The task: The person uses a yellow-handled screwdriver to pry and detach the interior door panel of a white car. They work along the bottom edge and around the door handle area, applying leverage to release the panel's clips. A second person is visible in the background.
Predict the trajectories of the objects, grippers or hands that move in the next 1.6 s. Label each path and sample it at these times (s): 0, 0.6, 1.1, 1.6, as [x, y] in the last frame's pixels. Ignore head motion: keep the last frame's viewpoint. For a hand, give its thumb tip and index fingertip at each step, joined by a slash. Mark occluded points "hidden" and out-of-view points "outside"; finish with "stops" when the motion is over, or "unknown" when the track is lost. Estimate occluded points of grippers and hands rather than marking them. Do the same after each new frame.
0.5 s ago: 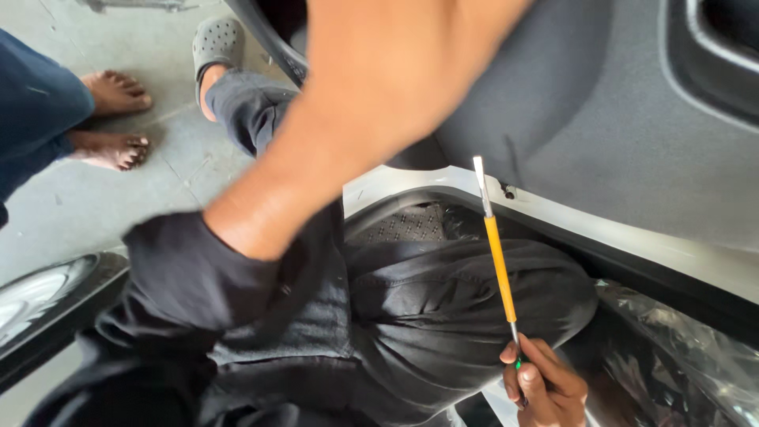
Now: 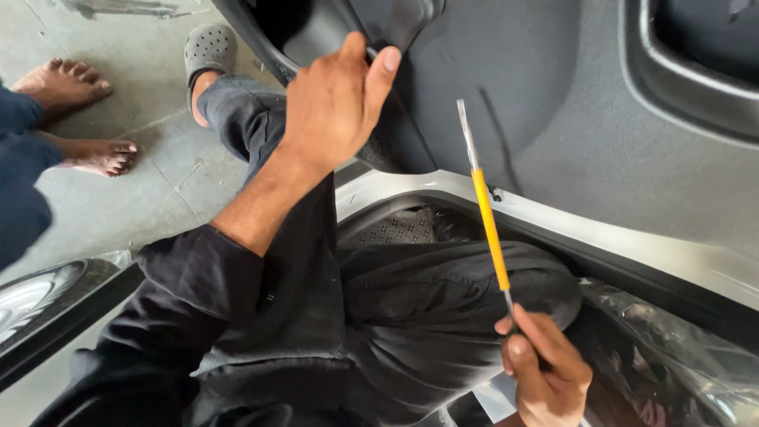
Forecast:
yellow-handled screwdriver: [492, 234] [494, 174] [494, 193] [493, 188]
dark gray window crank handle: [403, 24] [397, 23] [389, 13] [381, 5]
left hand: [395, 58]/[358, 79] [385, 57]/[353, 73] [361, 19]/outside outside
right hand: [514, 339]/[515, 311] [534, 279]/[540, 253] [531, 290]/[536, 265] [534, 289]/[539, 262]

